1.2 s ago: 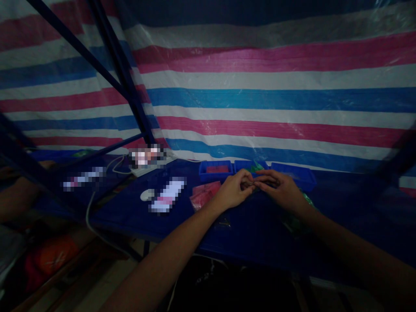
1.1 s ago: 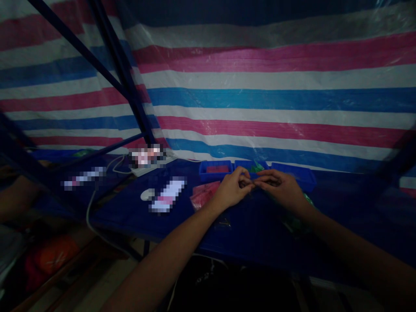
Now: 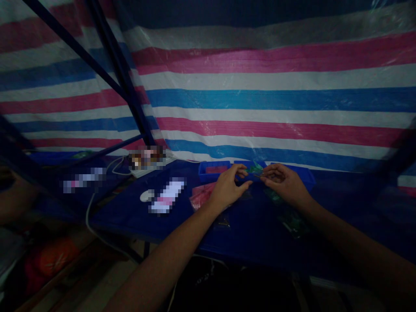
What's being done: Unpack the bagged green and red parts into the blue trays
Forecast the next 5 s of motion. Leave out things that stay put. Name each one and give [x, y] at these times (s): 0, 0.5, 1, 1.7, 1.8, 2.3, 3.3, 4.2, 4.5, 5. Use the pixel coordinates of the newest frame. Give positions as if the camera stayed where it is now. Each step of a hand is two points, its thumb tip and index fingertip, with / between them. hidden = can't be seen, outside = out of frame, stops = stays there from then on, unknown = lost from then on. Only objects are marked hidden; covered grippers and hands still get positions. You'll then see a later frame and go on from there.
small clear plastic bag: [256, 176] [279, 173] hidden hidden hidden hidden hidden hidden hidden hidden
small clear plastic bag: hidden hidden hidden [248, 194] [248, 194] [251, 187] [254, 182] [254, 185] [256, 185] [253, 183]
left hand: [252, 184]/[249, 169] [248, 180]/[248, 172] [248, 180]/[249, 172] [247, 178]/[249, 173] [247, 178]/[249, 173] [250, 180]/[250, 174] [252, 184]/[254, 184] [252, 189]/[253, 188] stops
right hand: [263, 179]/[264, 172] [284, 172]/[281, 170] [275, 176]/[271, 174] [254, 202]/[243, 200] [255, 200]/[245, 199] [257, 188]/[252, 186] [258, 182]/[257, 176] [257, 188]/[256, 179] stops

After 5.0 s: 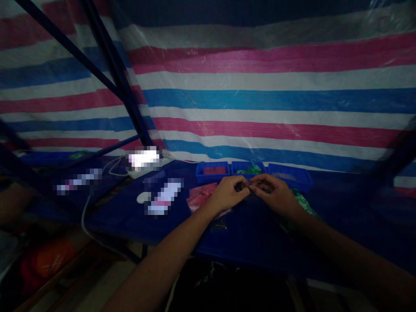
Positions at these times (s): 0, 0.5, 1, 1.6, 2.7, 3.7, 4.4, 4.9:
small clear plastic bag: [250, 185] [250, 185] [250, 183] [248, 181] [250, 180] [282, 175] hidden hidden
small clear plastic bag: hidden hidden [249, 196] [249, 196] [249, 196] [249, 196] [245, 197] [250, 179]
left hand: [249, 189]/[252, 190] [246, 189]/[252, 187] [250, 181]/[251, 180] [250, 182]/[246, 174] [251, 183]/[252, 178] [248, 184]/[250, 180] [245, 180]/[247, 180] [249, 191]/[247, 169]
right hand: [252, 188]/[251, 182] [253, 189]/[250, 183] [253, 187]/[253, 181] [254, 186]/[255, 180] [257, 186]/[253, 180] [275, 174]/[280, 176] [248, 207]/[235, 204] [257, 185]/[252, 179]

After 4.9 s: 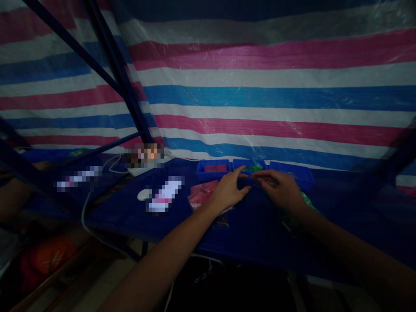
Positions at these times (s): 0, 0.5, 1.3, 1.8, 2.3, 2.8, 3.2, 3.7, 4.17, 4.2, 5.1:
small clear plastic bag: [252, 177] [253, 179] [253, 184] [254, 183] [253, 178] [251, 176] [268, 168] hidden hidden hidden hidden
left hand: [250, 189]/[248, 167] [251, 183]/[252, 173] [250, 184]/[254, 184] [252, 182]/[253, 181] [251, 179]/[250, 171] [249, 177]/[247, 168] [243, 171]/[243, 162] [245, 173]/[246, 162] [232, 179]/[230, 179] [231, 180]/[229, 179] [228, 176]/[225, 180]
right hand: [259, 182]/[254, 176] [255, 184]/[255, 174] [255, 187]/[255, 176] [255, 185]/[256, 178] [258, 179]/[259, 175] [257, 180]/[257, 176] [269, 170]/[269, 167] [254, 194]/[248, 187] [244, 232]/[236, 223] [245, 228]/[238, 221] [233, 221]/[222, 202]

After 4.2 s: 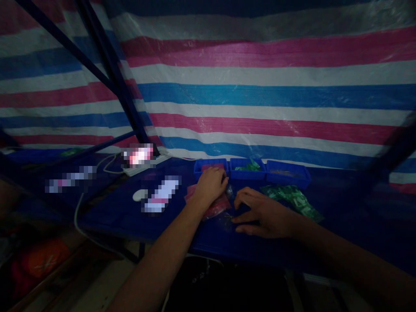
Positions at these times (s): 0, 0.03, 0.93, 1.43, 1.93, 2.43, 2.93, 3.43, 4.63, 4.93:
small clear plastic bag: hidden hidden [226, 210] [243, 193] [249, 180] [248, 182] [249, 179] stops
left hand: [229, 178]/[227, 178] [228, 179]/[226, 178] [225, 176]/[222, 179] [230, 174]/[227, 178] [248, 180]/[253, 177] [246, 183]/[251, 176] [248, 184]/[251, 173] stops
right hand: [241, 231]/[233, 223] [242, 227]/[235, 220] [230, 221]/[219, 202] [245, 197]/[239, 193] [251, 184]/[251, 179] [252, 183]/[250, 179] [252, 183]/[249, 177] stops

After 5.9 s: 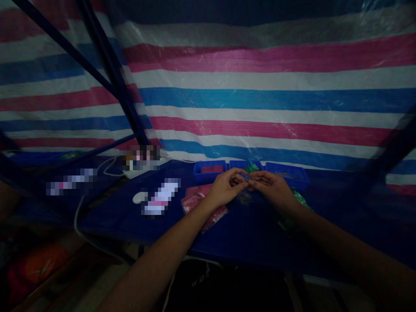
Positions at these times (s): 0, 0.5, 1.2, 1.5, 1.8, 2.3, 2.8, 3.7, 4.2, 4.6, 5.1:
small clear plastic bag: [248, 179] [248, 181] [250, 187] [250, 183] [247, 183] [248, 184] [248, 179] [244, 174] [262, 170] hidden hidden
small clear plastic bag: hidden hidden hidden hidden hidden hidden [244, 197] [244, 197] [244, 197] [242, 196] [251, 183]
left hand: [249, 184]/[248, 175] [247, 184]/[247, 181] [248, 190]/[250, 184] [249, 186]/[251, 186] [247, 187]/[247, 185] [248, 186]/[250, 188] [248, 183]/[247, 173] [244, 178]/[237, 163] [236, 171]/[235, 162] [238, 173]/[238, 163] [250, 185]/[251, 178]
right hand: [252, 183]/[251, 177] [252, 186]/[252, 177] [252, 190]/[250, 179] [252, 188]/[249, 179] [251, 187]/[248, 180] [251, 185]/[251, 184] [252, 182]/[251, 181] [254, 181]/[248, 172] [260, 181]/[257, 177] [246, 204]/[238, 202] [253, 183]/[250, 180]

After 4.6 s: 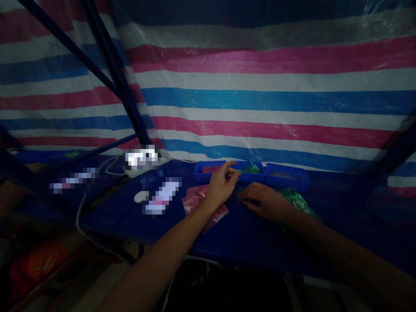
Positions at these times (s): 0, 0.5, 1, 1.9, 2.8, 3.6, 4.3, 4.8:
small clear plastic bag: [242, 197] [252, 183] [249, 183] [253, 183] [254, 179] [249, 181] [271, 174] hidden
pile of green part bags: [294, 205] [294, 205] [294, 205] [294, 205] [294, 205] [294, 205] [294, 205] [288, 211]
left hand: [239, 173]/[238, 164] [250, 185]/[252, 178] [246, 185]/[249, 176] [254, 188]/[256, 180] [252, 184]/[254, 173] [247, 185]/[246, 175] [244, 181]/[246, 174] [245, 182]/[246, 176]
right hand: [246, 204]/[238, 202] [253, 183]/[251, 181] [252, 185]/[252, 179] [251, 188]/[252, 181] [255, 183]/[255, 181] [253, 184]/[252, 180] [268, 177]/[267, 175] [307, 243]/[291, 200]

